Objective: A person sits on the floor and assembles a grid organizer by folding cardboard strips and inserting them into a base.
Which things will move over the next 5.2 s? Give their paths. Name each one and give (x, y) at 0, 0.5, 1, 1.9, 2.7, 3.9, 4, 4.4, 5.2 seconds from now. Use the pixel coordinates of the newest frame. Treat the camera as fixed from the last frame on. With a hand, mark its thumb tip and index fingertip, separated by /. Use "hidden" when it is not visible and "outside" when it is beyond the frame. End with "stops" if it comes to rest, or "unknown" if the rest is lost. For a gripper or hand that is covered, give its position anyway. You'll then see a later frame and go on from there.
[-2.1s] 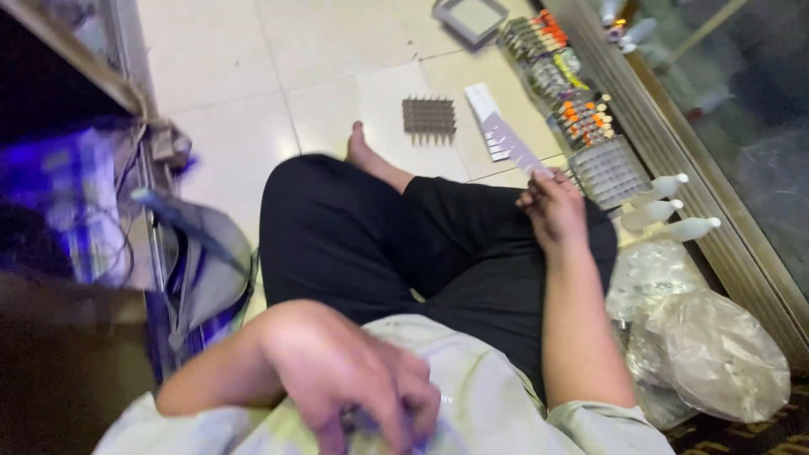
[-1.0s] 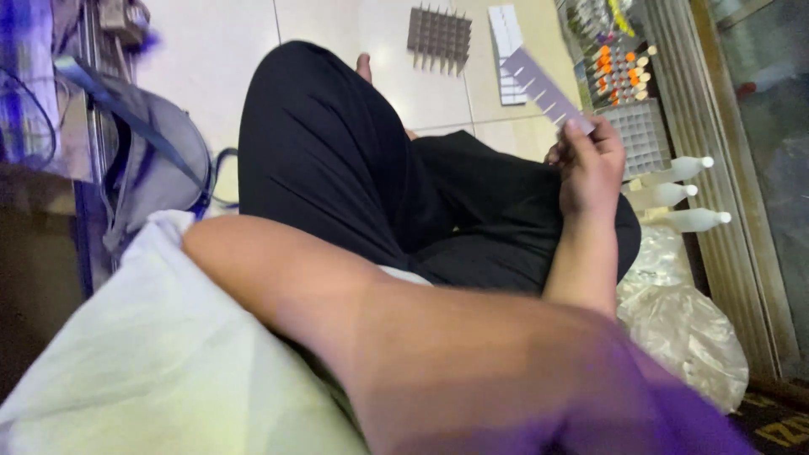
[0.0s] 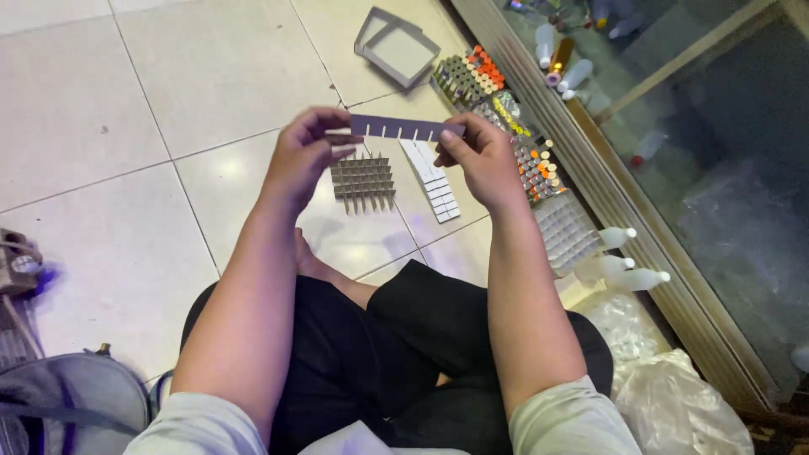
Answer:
slotted cardboard strip: (401, 129) (382, 157) (377, 180) (370, 193) (370, 197) stops
left hand: (332, 156)/(349, 118) (355, 163)/(358, 155) (352, 186)/(354, 175) (339, 201)/(339, 194) (337, 204)/(341, 198) (335, 208)/(333, 203) stops
right hand: (444, 135)/(440, 130) (414, 157)/(412, 153) (410, 179)/(410, 173) (405, 193)/(403, 185) (405, 195)/(399, 191) (402, 197)/(400, 193) stops

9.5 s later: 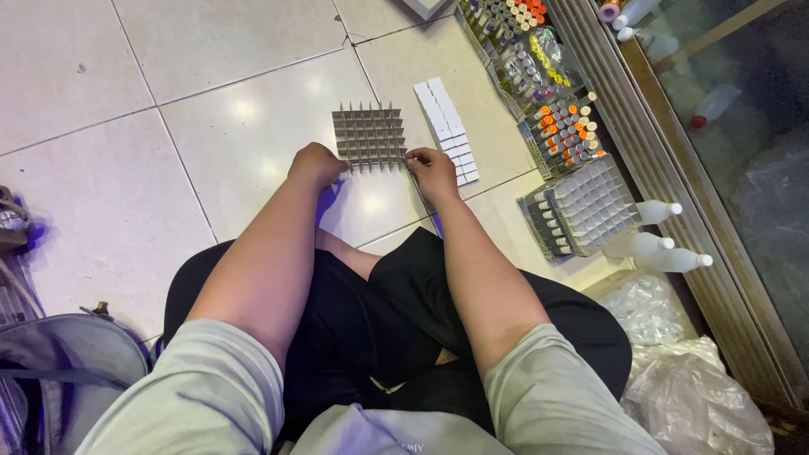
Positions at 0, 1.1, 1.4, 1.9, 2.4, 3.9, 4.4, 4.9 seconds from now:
slotted cardboard strip: (375, 159) (375, 162) (377, 165) (377, 177) (378, 183) hidden hidden hidden
cardboard grid divider: (370, 138) (370, 139) (368, 142) (371, 154) stops
left hand: (347, 169)/(337, 171) (351, 171)/(338, 174) (351, 172)/(336, 176) (353, 181)/(334, 179) (354, 191)/(337, 188) (353, 188)/(340, 193) (360, 181)/(346, 185) (363, 181)/(354, 187)
right hand: (411, 161)/(407, 156) (411, 163)/(407, 159) (410, 166)/(406, 163) (411, 178)/(407, 172) (411, 184)/(408, 179) (402, 128)/(401, 130) (398, 135)/(398, 137) (391, 147)/(389, 149)

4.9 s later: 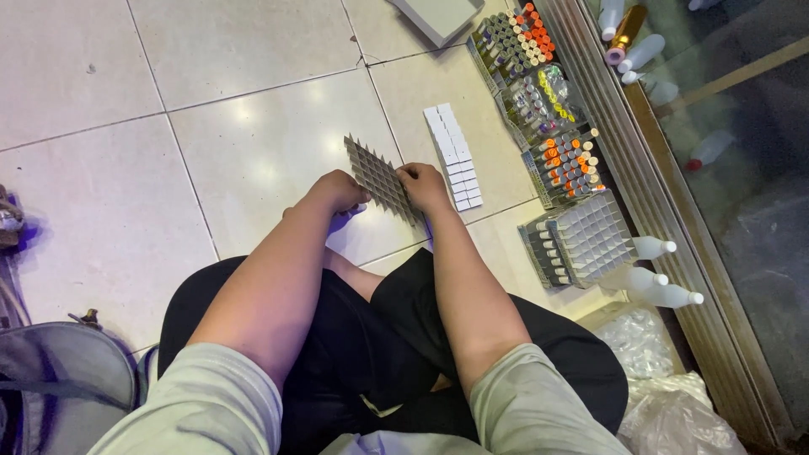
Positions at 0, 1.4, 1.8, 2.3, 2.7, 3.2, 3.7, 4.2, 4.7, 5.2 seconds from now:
left hand: (370, 201)/(361, 206) (359, 185)/(361, 188) (363, 179)/(365, 180) (363, 181)/(363, 180) (360, 190)/(363, 186) (360, 187)/(358, 192) (367, 198)/(362, 196) (358, 196)/(355, 194) stops
right hand: (401, 170)/(398, 171) (372, 189)/(374, 180) (370, 184)/(378, 172) (369, 184)/(379, 174) (371, 188)/(379, 177) (375, 187)/(376, 178) (379, 189)/(380, 177) (383, 188)/(381, 178) (378, 193)/(372, 182) (376, 196)/(371, 184)

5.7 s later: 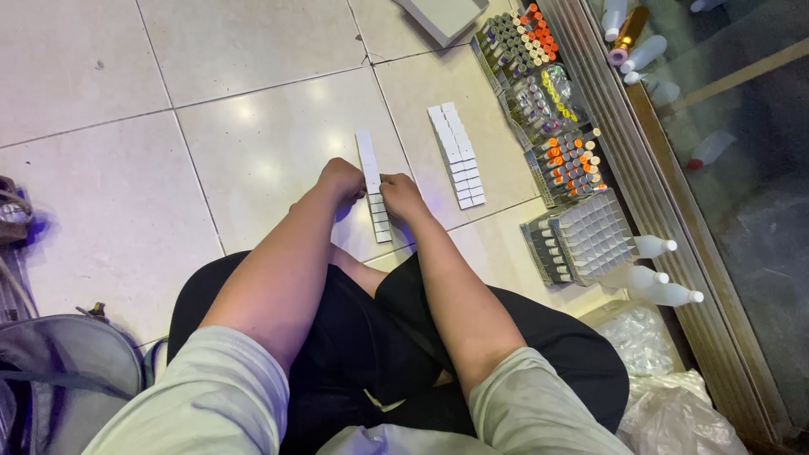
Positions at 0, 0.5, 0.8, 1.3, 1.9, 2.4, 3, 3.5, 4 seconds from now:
cardboard grid divider: (373, 186) (373, 187) (371, 184) (373, 183) (379, 173) (387, 175) (424, 192) (438, 192) (424, 178)
left hand: (362, 185)/(361, 188) (349, 177)/(347, 178) (341, 172)/(341, 174) (344, 173)/(341, 174) (384, 172)/(368, 179) (389, 184)/(381, 179) (417, 203)/(413, 197) (437, 208)/(429, 198) (427, 186)/(418, 183)
right hand: (380, 189)/(375, 180) (389, 181)/(393, 176) (360, 194)/(389, 186) (370, 199)/(386, 194) (374, 190)/(392, 188) (380, 204)/(401, 189) (431, 216)/(433, 210) (440, 216)/(438, 203) (463, 188)/(462, 180)

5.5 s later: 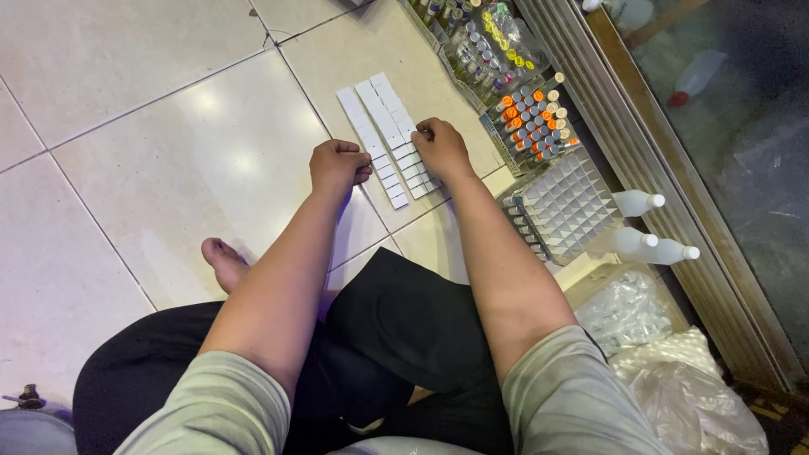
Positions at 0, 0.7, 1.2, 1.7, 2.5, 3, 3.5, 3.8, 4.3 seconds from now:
left hand: (368, 155)/(356, 152) (370, 155)/(358, 150) (371, 156)/(361, 150) (371, 156)/(361, 151) (372, 157)/(362, 150) (371, 158)/(360, 152) (347, 191)/(351, 203) (371, 281)/(373, 259) (307, 385)/(320, 311)
right hand: (416, 133)/(422, 129) (411, 135)/(419, 129) (409, 135)/(417, 129) (408, 136)/(414, 129) (407, 137)/(415, 130) (413, 134)/(420, 130) (436, 185)/(448, 177) (389, 257)/(390, 233) outside/(319, 418)

